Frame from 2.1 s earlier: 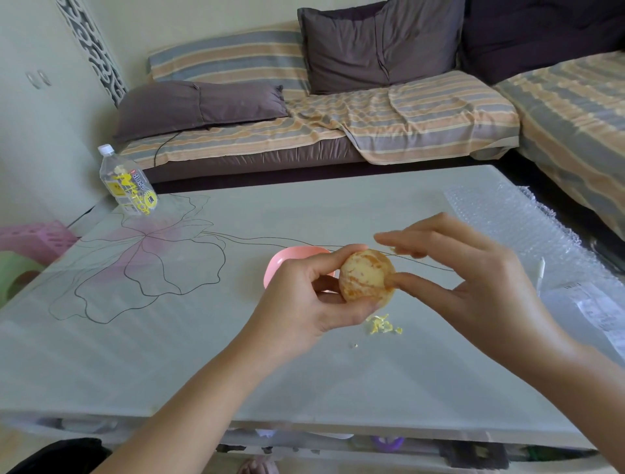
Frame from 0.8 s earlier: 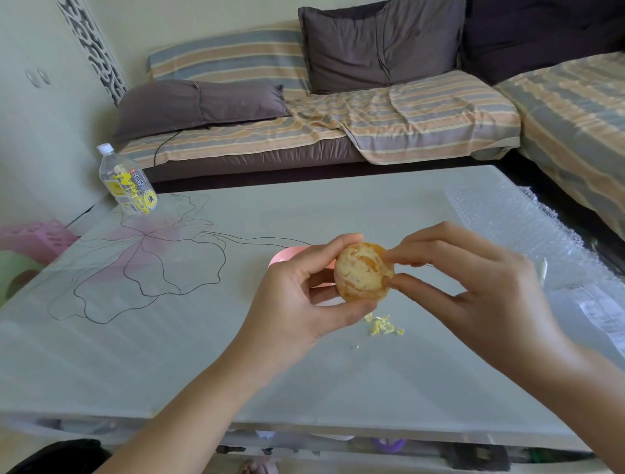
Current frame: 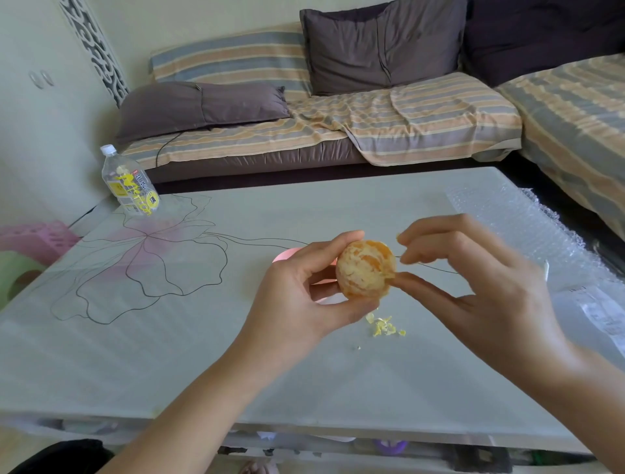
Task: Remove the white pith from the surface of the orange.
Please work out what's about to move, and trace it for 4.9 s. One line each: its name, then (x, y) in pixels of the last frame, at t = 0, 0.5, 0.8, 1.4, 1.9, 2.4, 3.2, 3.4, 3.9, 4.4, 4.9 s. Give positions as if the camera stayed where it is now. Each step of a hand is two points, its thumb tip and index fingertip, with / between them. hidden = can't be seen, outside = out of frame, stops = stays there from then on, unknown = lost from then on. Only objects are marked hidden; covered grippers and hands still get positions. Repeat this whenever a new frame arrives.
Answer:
peeled orange: (365, 270) (360, 271) (353, 267) (354, 284) (358, 285) (356, 283) (353, 279) (350, 277) (360, 289) (356, 281) (359, 268)
left hand: (382, 306)/(374, 232) (380, 307)/(367, 238) (371, 295)/(371, 251) (361, 290)/(361, 280) (364, 288)/(372, 288) (376, 294)/(375, 280) (376, 300)/(374, 263) (371, 298)/(370, 264) (382, 301)/(384, 291) (377, 303)/(378, 268) (381, 298)/(369, 242)
right hand: (396, 267)/(406, 262) (397, 266)/(407, 284) (401, 269)/(396, 274) (398, 277)/(380, 273) (378, 273)/(369, 270) (378, 271)/(382, 278) (379, 266)/(376, 272) (379, 278)/(368, 270) (387, 273)/(387, 281) (387, 278)/(383, 282) (386, 263)/(384, 266)

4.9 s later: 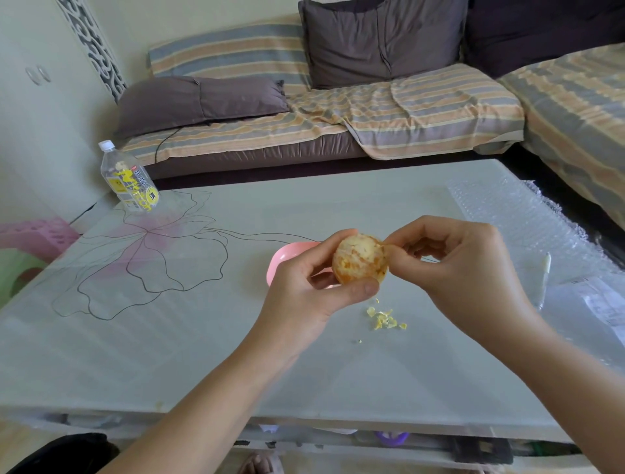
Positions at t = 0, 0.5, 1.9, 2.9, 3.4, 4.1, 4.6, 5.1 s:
peeled orange: (359, 261) (364, 262) (345, 278) (357, 255) (360, 250) (352, 275) (356, 282) (355, 280)
left hand: (381, 291)/(369, 235) (377, 301)/(371, 234) (358, 281)/(362, 276) (381, 276)/(371, 237) (389, 273)/(373, 220) (364, 304)/(370, 247) (369, 312)/(364, 254) (366, 310)/(364, 254)
right hand: (386, 255)/(384, 258) (400, 242)/(399, 247) (403, 259)/(390, 260) (385, 253)/(389, 265) (392, 245)/(382, 247) (370, 275)/(373, 277) (376, 279)/(378, 283) (378, 277)/(379, 279)

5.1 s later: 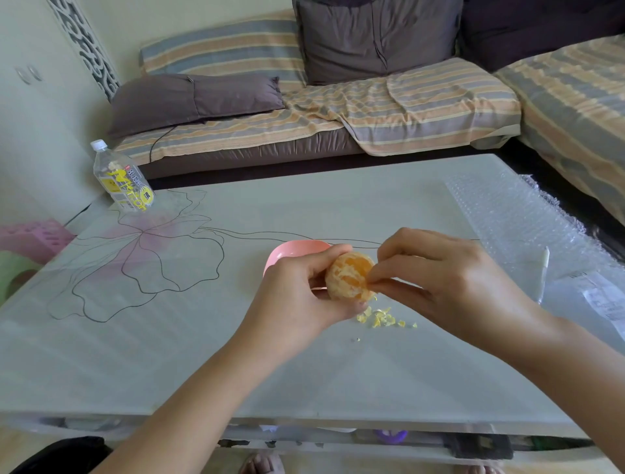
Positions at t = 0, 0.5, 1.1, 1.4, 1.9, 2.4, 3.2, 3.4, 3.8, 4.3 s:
peeled orange: (352, 279) (358, 288) (351, 272) (352, 271) (352, 266) (347, 256) (353, 256) stops
left hand: (364, 309)/(361, 252) (373, 318)/(372, 265) (366, 305)/(358, 252) (370, 302)/(369, 252) (375, 294)/(367, 234) (373, 288)/(357, 227) (387, 288)/(375, 240) (380, 284)/(371, 239) (374, 290)/(357, 228) (386, 285)/(367, 239)
right hand: (374, 275)/(376, 277) (383, 289)/(381, 289) (377, 279)/(382, 264) (377, 272)/(401, 272) (386, 271)/(403, 285) (377, 258)/(393, 265) (385, 255)/(376, 246) (380, 253)/(371, 240) (381, 258)/(384, 260) (387, 262)/(393, 263)

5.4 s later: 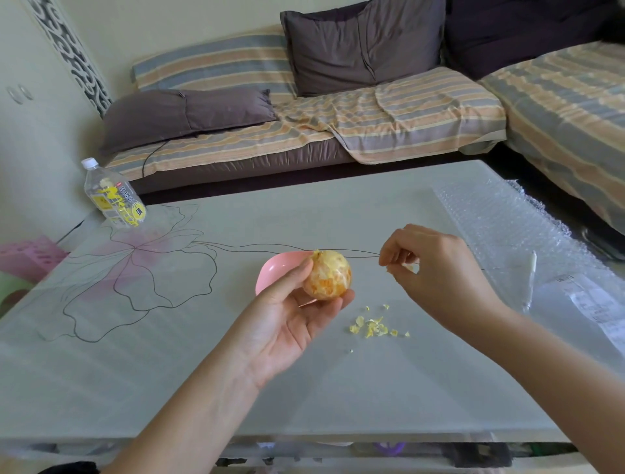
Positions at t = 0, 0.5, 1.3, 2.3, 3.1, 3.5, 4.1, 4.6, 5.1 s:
peeled orange: (327, 275) (333, 280) (333, 283) (335, 295) (337, 286) (338, 292) (332, 280) (326, 281) (324, 270)
left hand: (315, 261)/(334, 263) (329, 273)/(347, 269) (341, 281)/(350, 268) (357, 322)/(353, 296) (368, 324)/(356, 266) (362, 327)/(357, 272) (364, 311)/(349, 263) (355, 311)/(343, 267) (354, 297)/(340, 259)
right hand: (395, 268)/(383, 268) (363, 272)/(348, 258) (361, 278)/(356, 282) (360, 304)/(348, 298) (360, 301)/(355, 285) (359, 311)/(365, 302) (356, 283)/(369, 284) (357, 280)/(368, 293) (350, 289)/(364, 285)

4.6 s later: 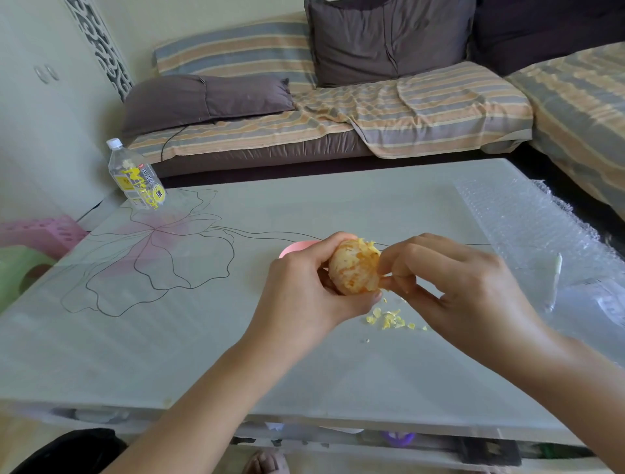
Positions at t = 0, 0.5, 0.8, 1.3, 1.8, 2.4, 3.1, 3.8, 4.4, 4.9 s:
peeled orange: (356, 267) (355, 255) (355, 259) (363, 262) (367, 263) (367, 263) (369, 273) (365, 267) (347, 266) (347, 271)
left hand: (384, 298)/(374, 254) (384, 284)/(372, 245) (389, 290)/(371, 245) (397, 294)/(379, 243) (404, 292)/(385, 250) (401, 287)/(382, 247) (402, 287)/(381, 270) (401, 276)/(379, 267) (380, 300)/(346, 247) (369, 299)/(345, 247)
right hand: (389, 267)/(403, 280) (382, 276)/(398, 272) (386, 267)/(408, 267) (395, 268)/(422, 275) (401, 265)/(420, 264) (398, 260)/(389, 255) (401, 266)/(398, 272) (397, 279)/(402, 282) (398, 291)/(411, 292) (393, 274)/(381, 274)

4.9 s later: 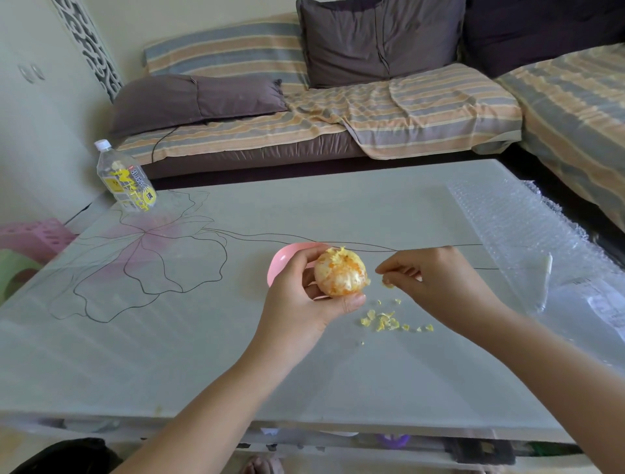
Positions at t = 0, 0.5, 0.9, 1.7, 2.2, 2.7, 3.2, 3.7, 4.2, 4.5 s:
peeled orange: (341, 274) (345, 274) (351, 275) (354, 276) (358, 269) stops
left hand: (364, 302)/(339, 250) (365, 307)/(351, 250) (377, 309)/(354, 252) (379, 299)/(372, 269) (378, 291)/(382, 252) (390, 287)/(390, 250) (391, 284)/(386, 239) (381, 293)/(368, 233) (385, 295)/(368, 234) (390, 296)/(373, 234)
right hand: (387, 277)/(376, 276) (391, 271)/(374, 274) (393, 260)/(385, 259) (373, 274)/(373, 281) (389, 274)/(398, 291) (413, 297)/(406, 302) (390, 259)/(383, 261) (380, 267)/(400, 252) (386, 267)/(407, 268) (392, 263)/(419, 275)

